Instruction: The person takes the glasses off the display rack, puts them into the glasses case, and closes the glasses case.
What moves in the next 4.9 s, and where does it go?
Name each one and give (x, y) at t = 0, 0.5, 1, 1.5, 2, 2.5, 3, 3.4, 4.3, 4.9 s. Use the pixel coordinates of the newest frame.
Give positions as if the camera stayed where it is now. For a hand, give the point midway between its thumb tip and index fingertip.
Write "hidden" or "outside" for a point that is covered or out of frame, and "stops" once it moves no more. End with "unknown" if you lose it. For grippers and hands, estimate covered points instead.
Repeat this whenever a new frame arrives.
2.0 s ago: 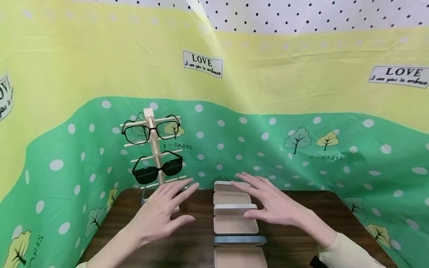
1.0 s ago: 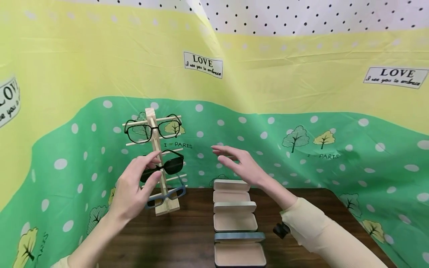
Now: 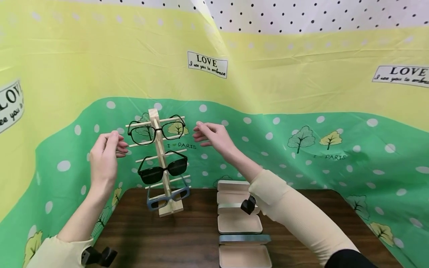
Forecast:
black-framed clear eyeglasses: (158, 131) (158, 131) (158, 131) (161, 130) (178, 137) (203, 154) (218, 175) (225, 189) (237, 209) (239, 215)
left hand: (124, 135) (132, 134) (137, 132) (137, 130) (150, 135) (176, 152) (193, 170) (201, 179) (214, 195) (219, 202)
right hand: (200, 127) (190, 124) (187, 125) (190, 121) (207, 128) (230, 144) (247, 164) (255, 181) (267, 201) (269, 205)

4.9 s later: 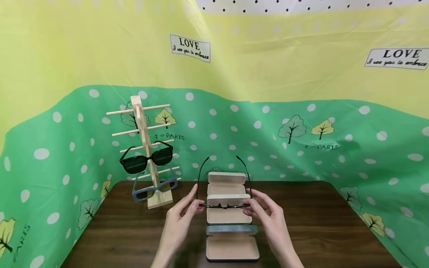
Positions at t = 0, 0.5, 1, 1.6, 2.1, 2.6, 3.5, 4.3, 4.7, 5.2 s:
left hand: (204, 194) (206, 198) (207, 200) (206, 198) (208, 199) (209, 200) (210, 202) (210, 204) stops

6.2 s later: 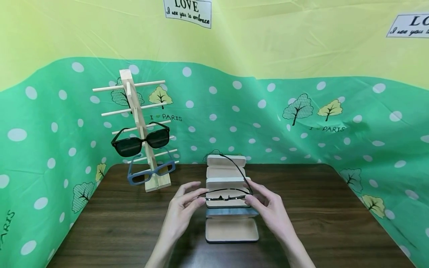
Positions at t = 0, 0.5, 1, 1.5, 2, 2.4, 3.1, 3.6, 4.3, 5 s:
black-framed clear eyeglasses: (225, 197) (225, 198) (225, 199) (225, 199) (226, 199) (227, 200) (228, 203) (228, 204) (231, 218) (232, 228)
left hand: (213, 195) (212, 195) (212, 195) (211, 196) (211, 195) (210, 196) (210, 196) (211, 199) (215, 214) (218, 226)
right hand: (252, 188) (251, 191) (250, 192) (249, 195) (250, 196) (251, 195) (253, 199) (254, 202) (259, 214) (259, 222)

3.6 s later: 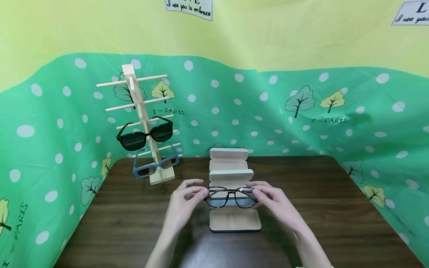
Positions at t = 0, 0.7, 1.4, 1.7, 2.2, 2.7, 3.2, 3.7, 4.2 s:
black-framed clear eyeglasses: (231, 196) (233, 209) (235, 219) (235, 220) (235, 217) stops
left hand: (214, 191) (218, 206) (221, 217) (221, 218) (222, 217) (221, 216) (221, 217) (219, 216) (217, 213)
right hand: (256, 194) (261, 206) (261, 213) (261, 215) (261, 214) (260, 213) (260, 214) (261, 214) (268, 214)

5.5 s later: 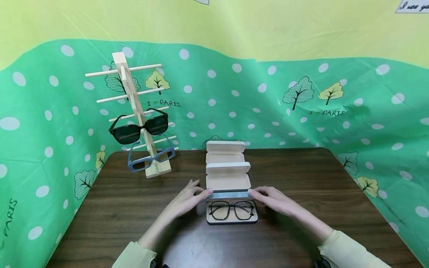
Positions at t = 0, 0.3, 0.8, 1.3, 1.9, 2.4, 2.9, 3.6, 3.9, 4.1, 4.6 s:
left hand: (215, 193) (218, 195) (220, 197) (220, 199) (221, 200) (219, 200) stops
right hand: (256, 194) (253, 196) (254, 200) (254, 201) (253, 203) (253, 204) (255, 207) stops

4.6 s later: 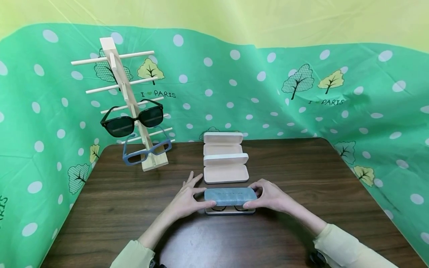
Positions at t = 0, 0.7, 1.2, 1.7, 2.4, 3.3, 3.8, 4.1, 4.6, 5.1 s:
blue glasses case: (230, 201) (230, 201) (230, 202) (232, 202) (235, 204) (231, 208) stops
left hand: (217, 198) (217, 201) (218, 203) (219, 203) (222, 205) (215, 206) (172, 168) (144, 156) (113, 137) (101, 127)
right hand: (253, 201) (252, 204) (252, 203) (254, 203) (257, 205) (252, 201) (238, 158) (222, 138) (193, 117) (175, 106)

